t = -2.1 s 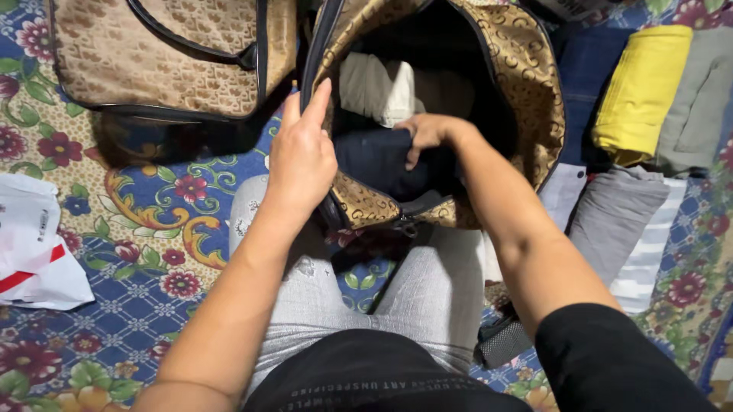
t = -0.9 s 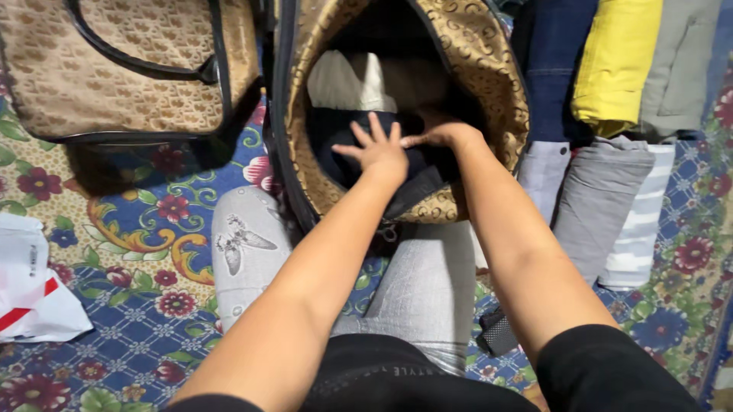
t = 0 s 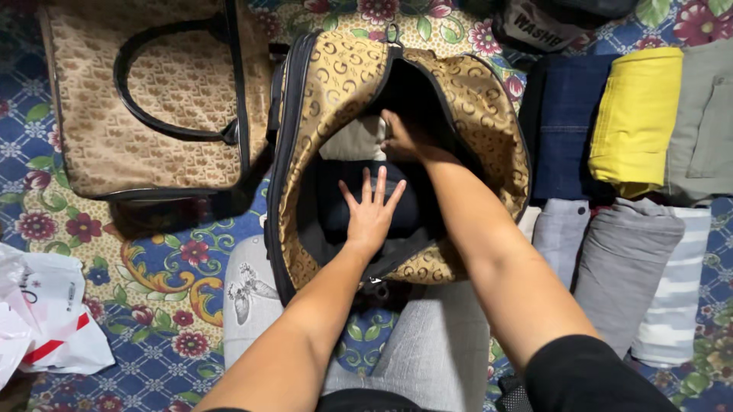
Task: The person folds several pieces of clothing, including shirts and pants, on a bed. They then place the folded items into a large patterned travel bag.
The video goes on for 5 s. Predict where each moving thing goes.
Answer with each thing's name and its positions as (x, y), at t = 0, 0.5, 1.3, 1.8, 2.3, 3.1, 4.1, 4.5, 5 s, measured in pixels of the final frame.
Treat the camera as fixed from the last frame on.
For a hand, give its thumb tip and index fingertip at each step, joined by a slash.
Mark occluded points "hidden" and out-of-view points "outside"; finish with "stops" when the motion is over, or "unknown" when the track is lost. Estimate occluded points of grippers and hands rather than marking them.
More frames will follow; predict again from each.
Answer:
gold G-patterned travel bag: (395, 160) (395, 160) (398, 168) (385, 157) (373, 177) stops
dark navy rolled pants: (366, 197) (362, 190) (372, 186) (369, 165) (372, 177) stops
beige rolled garment: (369, 137) (370, 133) (375, 124) (375, 124) (375, 124) (379, 104) (387, 133) stops
yellow rolled pants: (636, 118) (636, 118) (636, 118) (636, 118) (636, 118) (636, 118) (628, 121) (587, 122) (504, 136)
left hand: (377, 208)/(403, 180) (383, 200)/(399, 176) (385, 288)/(379, 256) (378, 294)/(374, 272) (359, 148)/(353, 145) (380, 98)/(373, 68) (399, 216)/(394, 191) (395, 222)/(391, 201) (395, 224)/(393, 209)
right hand: (379, 127)/(385, 118) (377, 137)/(383, 131) (396, 179)/(379, 192) (386, 165)/(374, 179) (390, 148)/(403, 141) (382, 140)/(391, 129) (603, 133)/(667, 121) (572, 131)/(613, 105) (498, 135)/(511, 132)

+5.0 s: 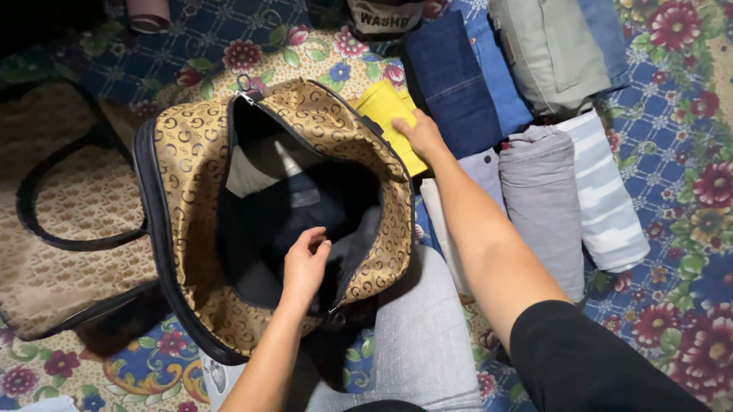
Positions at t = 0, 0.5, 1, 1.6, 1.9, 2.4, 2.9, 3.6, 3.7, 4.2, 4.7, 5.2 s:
yellow rolled pants: (392, 124) (395, 145) stops
dark blue rolled jeans: (452, 84) (452, 84) (434, 98) (439, 147) outside (372, 375) (389, 339) (583, 218) (585, 215) (578, 219) stops
left hand: (327, 242)/(322, 229) (331, 244)/(327, 234) (334, 245)/(331, 235) (348, 234)/(349, 220) (430, 272)/(382, 207) (381, 338)/(372, 292) (296, 291)/(288, 269) (368, 312)/(362, 293) (370, 310)/(364, 291) (372, 293)/(369, 275) (362, 263)/(361, 249) (356, 259)/(355, 247)
right hand: (394, 124)/(407, 116) (417, 94)/(441, 72) (437, 95)/(466, 72) (501, 58)/(492, 37) (439, 236)/(446, 172) (422, 285)/(396, 292) (416, 276)/(382, 293) (607, 194)/(598, 193) (605, 188)/(594, 183) (599, 145)/(613, 139) (439, 113)/(460, 115) (506, 49)/(521, 49)

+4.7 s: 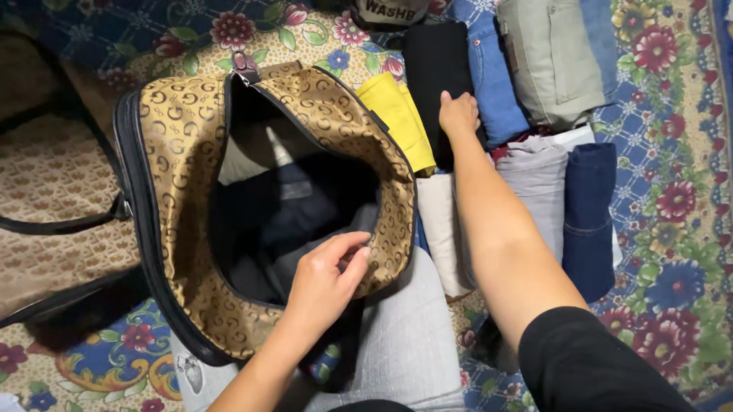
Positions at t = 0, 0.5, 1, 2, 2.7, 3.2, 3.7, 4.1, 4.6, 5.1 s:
gray-green rolled pants: (550, 59) (550, 59) (542, 64) (452, 264) (477, 236) (400, 109) (384, 97) (400, 99) (394, 105) (392, 110)
black rolled pants: (441, 86) (441, 86) (441, 86) (441, 86) (441, 86) (441, 86) (441, 86) (441, 86) (441, 86) (437, 65)
left hand: (366, 252)/(364, 237) (359, 247)/(358, 234) (367, 248)/(366, 238) (442, 275)/(441, 232) (458, 232)/(453, 209) (457, 253)/(455, 233) (433, 148)/(432, 114) (426, 152)/(429, 121) (422, 158)/(421, 126) (419, 155)/(433, 139)
right hand: (443, 94)/(464, 97) (520, 29)/(535, 30) (548, 60)/(559, 57) (479, 296)/(479, 227) (506, 256)/(487, 218) (413, 119)/(415, 91) (409, 108)/(419, 103) (593, 51)/(600, 53) (458, 75)/(472, 73) (427, 78)/(462, 86)

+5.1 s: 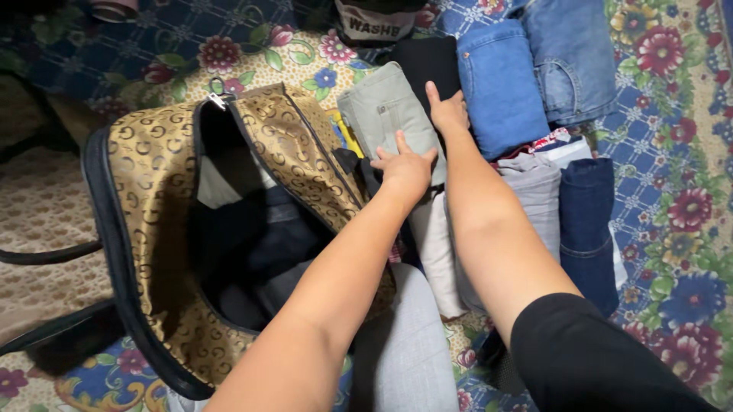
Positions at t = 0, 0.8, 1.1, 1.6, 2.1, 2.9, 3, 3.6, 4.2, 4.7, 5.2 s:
gold G-patterned travel bag: (229, 240) (229, 240) (229, 240) (229, 240) (229, 240) (229, 240) (229, 240) (229, 240) (229, 240) (229, 240) (246, 255)
gray-green rolled pants: (389, 124) (393, 126) (393, 128) (392, 126) (393, 128) (401, 125) (406, 124) (423, 124) (398, 144) stops
black rolled pants: (433, 80) (428, 91) (429, 93) (431, 91) (435, 79) (618, 139) (635, 149) (659, 156) outside outside (183, 352)
left hand: (419, 170)/(434, 152) (411, 176)/(432, 154) (410, 179)/(432, 154) (408, 181)/(431, 153) (410, 182)/(431, 154) (425, 142)/(396, 119) (424, 137)/(382, 123) (420, 126)/(397, 126) (509, 363)/(500, 260) (317, 374)/(325, 335) (287, 384)/(278, 349)
right hand: (428, 84)/(466, 89) (423, 97)/(447, 87) (424, 98)/(450, 107) (427, 115)/(438, 109) (439, 95)/(465, 79) (655, 162)/(688, 119) (678, 183)/(700, 142) (644, 209)/(649, 155) (545, 343)/(564, 259) (426, 347)/(399, 320) (308, 227)/(283, 194)

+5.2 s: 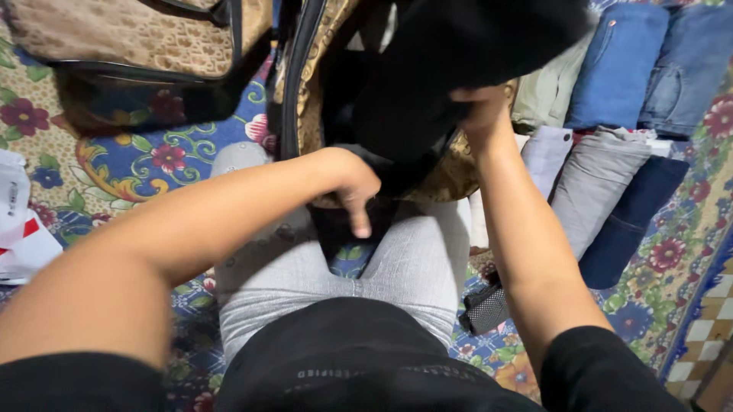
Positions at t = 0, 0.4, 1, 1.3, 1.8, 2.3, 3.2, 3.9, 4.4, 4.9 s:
gold G-patterned travel bag: (384, 92) (402, 81) (401, 73) (400, 63) (405, 73) (414, 66) (425, 35) (397, 68) stops
black rolled pants: (464, 69) (360, 92) (374, 111) (383, 134) (379, 148) (378, 167) (369, 133) (386, 118) (376, 132) (379, 120)
left hand: (359, 230)/(350, 202) (354, 191)/(346, 192) (335, 175)/(329, 175) (343, 178)/(334, 179) (335, 176)/(327, 177) (341, 179)/(331, 183) (345, 138)/(332, 137) (385, 100)/(365, 91) (374, 126)/(364, 120) (353, 129)/(361, 108)
right hand: (454, 95)/(450, 52) (397, 113)/(383, 94) (394, 124)/(381, 115) (366, 146)/(360, 138) (344, 152)/(357, 152) (344, 163)/(354, 157) (348, 145)/(357, 128) (390, 135)/(395, 119) (383, 125)/(405, 129) (406, 150)/(408, 132)

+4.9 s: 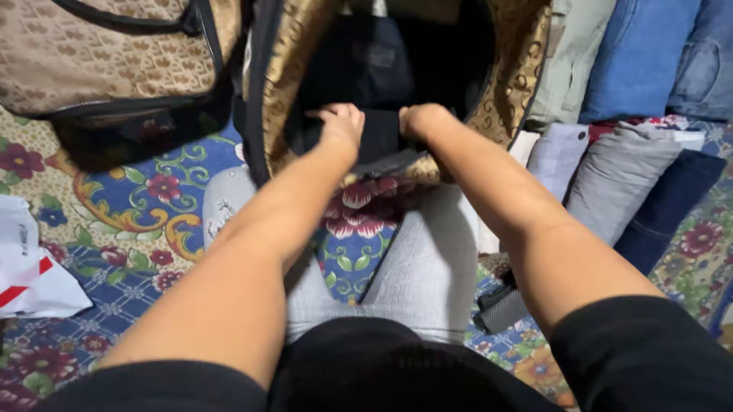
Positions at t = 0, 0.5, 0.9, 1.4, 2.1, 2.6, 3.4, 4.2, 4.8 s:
gold G-patterned travel bag: (392, 74) (392, 74) (390, 81) (396, 45) (413, 11) (413, 11) (413, 11) (413, 11) outside
black rolled pants: (376, 132) (360, 136) (352, 149) (364, 140) (361, 95) (361, 95) (361, 95) (361, 95) hidden
faded blue folded jeans: (704, 63) (704, 63) (704, 63) (704, 63) (704, 63) (704, 63) outside (540, 283) (425, 159)
left hand: (351, 136)/(358, 112) (370, 176)/(427, 145) (383, 169)/(418, 163) (390, 170)/(412, 171) (443, 63)/(439, 39) (483, 102)/(486, 94) (565, 89)/(571, 82) (529, 317)/(537, 244) (387, 60)/(371, 50)
right hand: (409, 152)/(410, 131) (419, 213)/(402, 171) (444, 203)/(446, 197) (427, 186)/(432, 175) (685, 122)/(700, 113) (727, 93)/outside outside (546, 346)/(544, 288) (494, 168)/(457, 133)

